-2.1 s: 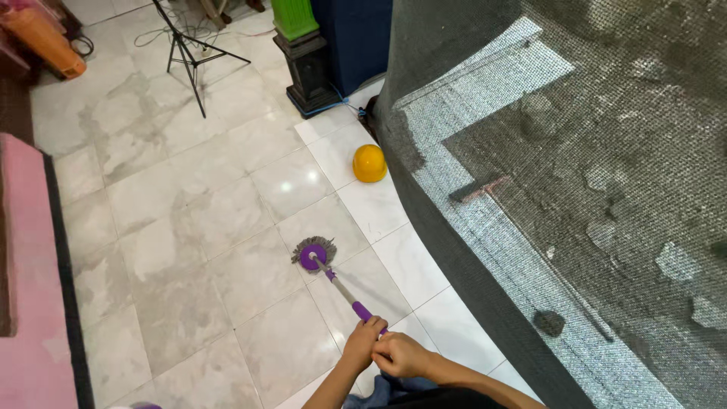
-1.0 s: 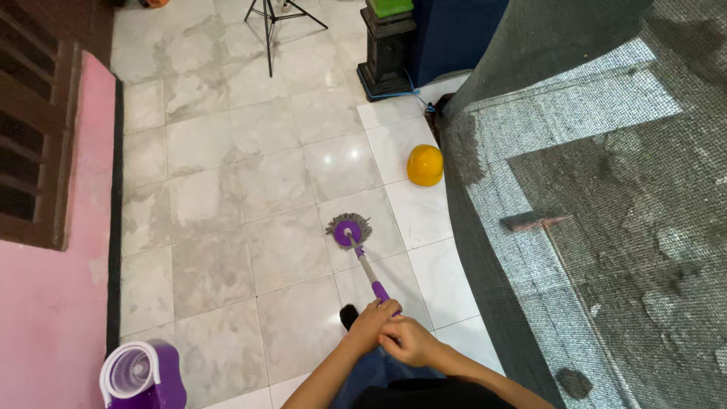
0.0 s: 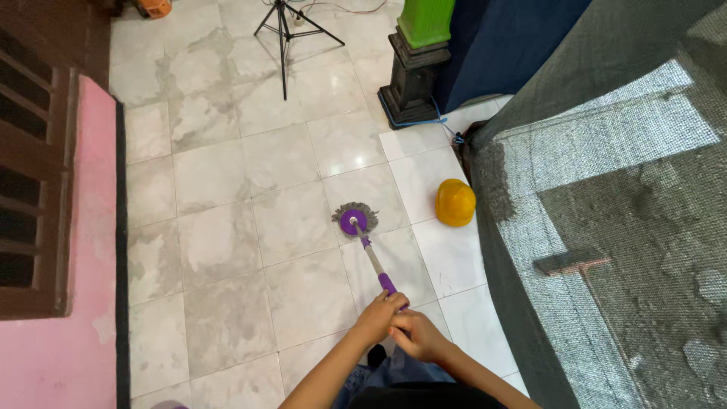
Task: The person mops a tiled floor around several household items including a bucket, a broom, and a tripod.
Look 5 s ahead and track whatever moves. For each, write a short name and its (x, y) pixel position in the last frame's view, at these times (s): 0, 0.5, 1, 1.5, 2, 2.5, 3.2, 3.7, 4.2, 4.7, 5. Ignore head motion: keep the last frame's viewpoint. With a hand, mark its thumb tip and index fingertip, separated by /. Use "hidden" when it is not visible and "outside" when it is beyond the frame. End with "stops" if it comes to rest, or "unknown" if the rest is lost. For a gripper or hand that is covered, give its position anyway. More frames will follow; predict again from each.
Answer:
purple spin mop: (366, 242) (357, 228) (342, 159) (331, 119) (324, 105) (306, 77) (289, 79) (295, 117) (301, 168) (335, 228) (337, 246)
left hand: (399, 321)/(405, 306) (396, 302)/(399, 290) (379, 225)/(382, 217) (368, 176)/(372, 169) (363, 162)/(362, 159) (343, 142)/(343, 132) (336, 121)/(337, 114) (357, 136)/(352, 129) (366, 163)/(358, 163) (396, 202)/(385, 198) (395, 215)/(384, 212)
right hand: (392, 333)/(395, 335) (381, 312)/(389, 315) (368, 225)/(377, 231) (356, 171)/(365, 177) (346, 160)/(355, 164) (328, 127)/(331, 131) (331, 119)/(338, 119) (363, 136)/(368, 135) (378, 166)/(382, 163) (416, 203)/(419, 196) (408, 213)/(413, 207)

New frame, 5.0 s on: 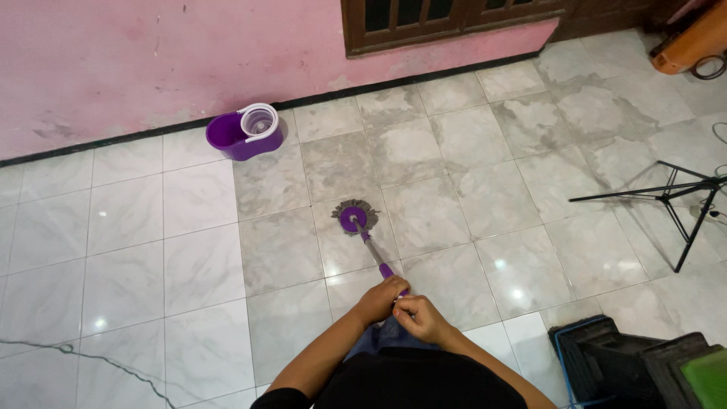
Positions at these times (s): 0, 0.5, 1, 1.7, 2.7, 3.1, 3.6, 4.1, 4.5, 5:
purple spin mop: (366, 236) (359, 211) (354, 156) (309, 132) (221, 131) (212, 119) (170, 119) (147, 124) (114, 122) (88, 121)
left hand: (401, 302)/(406, 291) (395, 280)/(398, 271) (391, 215)/(393, 207) (354, 184)/(353, 175) (289, 144)/(284, 138) (281, 122)/(276, 118) (238, 115)/(233, 114) (213, 110)/(210, 109) (177, 103)/(175, 105) (154, 99)/(151, 99)
right hand: (395, 311)/(404, 319) (386, 289)/(393, 294) (386, 217)/(391, 222) (345, 184)/(350, 186) (284, 139)/(289, 139) (279, 114)/(284, 113) (234, 106)/(239, 105) (213, 116)/(217, 110) (175, 109)/(177, 104) (158, 103)/(160, 99)

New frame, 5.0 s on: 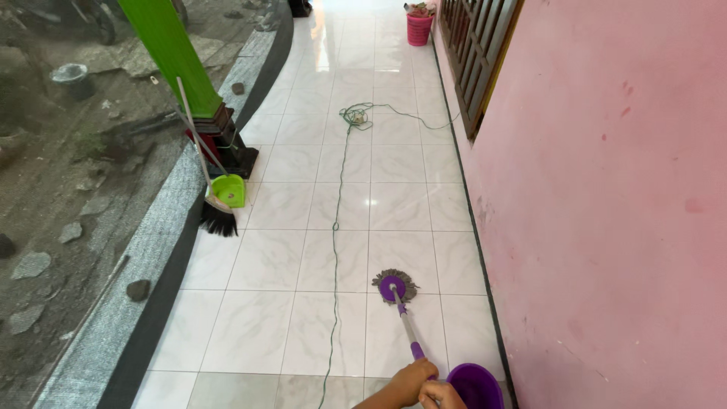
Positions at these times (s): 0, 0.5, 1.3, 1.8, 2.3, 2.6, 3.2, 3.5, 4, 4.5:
purple spin mop: (402, 308) (403, 288) (385, 223) (377, 201) (378, 193) (384, 170) (393, 141) (392, 132) (393, 125) (385, 95)
left hand: (434, 384)/(435, 377) (431, 358)/(433, 350) (401, 282)/(406, 275) (399, 260)/(403, 250) (400, 240)/(404, 238) (402, 212)/(406, 207) (411, 178)/(413, 176) (409, 177)/(413, 173) (408, 163)/(412, 162) (397, 131)/(400, 130)
right hand: (418, 395)/(424, 399) (420, 364)/(426, 372) (390, 278)/(395, 284) (382, 244)/(387, 248) (386, 234)/(388, 238) (393, 208)/(394, 212) (403, 168)/(410, 174) (400, 163)/(405, 169) (402, 152)/(407, 156) (389, 118)/(392, 124)

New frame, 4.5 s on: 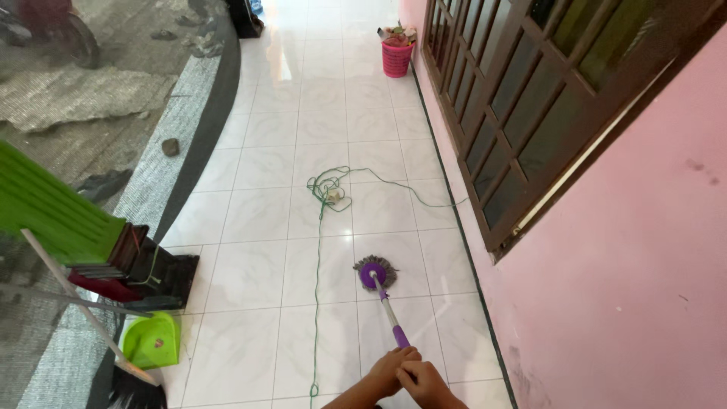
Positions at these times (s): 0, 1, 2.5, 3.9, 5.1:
purple spin mop: (383, 294) (382, 252) (386, 160) (362, 53) (364, 54)
left hand: (411, 372)/(415, 365) (408, 315)/(415, 310) (409, 207)/(415, 203) (377, 86)/(382, 77) (380, 91)/(382, 85)
right hand: (398, 371)/(406, 381) (400, 307)/(407, 318) (405, 188)/(409, 196) (375, 52)/(377, 60) (373, 64)/(376, 70)

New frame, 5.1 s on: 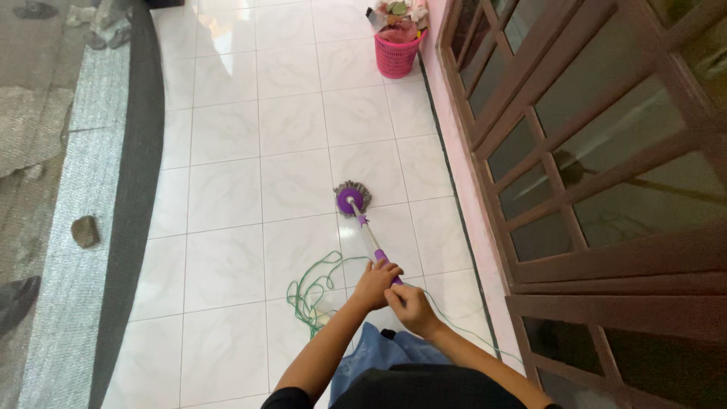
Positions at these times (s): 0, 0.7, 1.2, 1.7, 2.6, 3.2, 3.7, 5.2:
purple spin mop: (362, 220) (352, 186) (330, 139) (328, 111) (329, 33) (332, 7) outside outside
left hand: (397, 291)/(400, 274) (392, 237)/(395, 235) (368, 197)/(370, 194) (361, 175)/(364, 169) (358, 98)/(358, 92) (356, 71)/(357, 67) (354, 46)/(356, 44) outside
right hand: (387, 292)/(393, 301) (385, 224)/(390, 238) (348, 179)/(355, 192) (345, 159)/(350, 170) (342, 74)/(347, 85) (340, 45)/(346, 56) (340, 16)/(346, 23) outside

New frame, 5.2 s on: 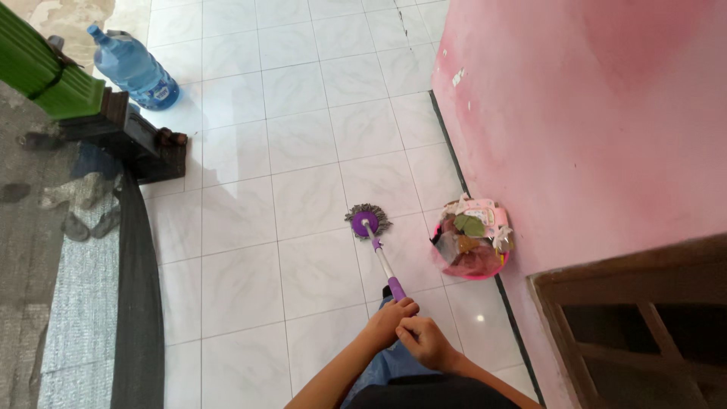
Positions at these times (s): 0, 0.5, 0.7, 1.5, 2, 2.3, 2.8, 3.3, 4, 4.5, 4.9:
purple spin mop: (376, 244) (364, 172) (362, 161) (350, 118) (330, 70) (329, 64) (322, 48) (287, 55) (253, 142) (244, 148) (198, 167)
left hand: (409, 325)/(414, 322) (395, 231)/(398, 226) (388, 226)/(396, 217) (380, 179)/(383, 177) (358, 128)/(359, 125) (355, 118)/(359, 113) (345, 105)/(348, 100) (334, 94)/(334, 90) (322, 137)/(316, 132) (309, 135)/(305, 133) (270, 150)/(266, 147)
right hand: (399, 331)/(406, 341) (380, 216)/(387, 227) (381, 208)/(386, 218) (367, 160)/(371, 169) (342, 109)/(347, 118) (342, 101)/(347, 109) (331, 91)/(337, 96) (326, 83)/(332, 86) (323, 124)/(329, 122) (310, 126)/(317, 123) (271, 143)/(276, 140)

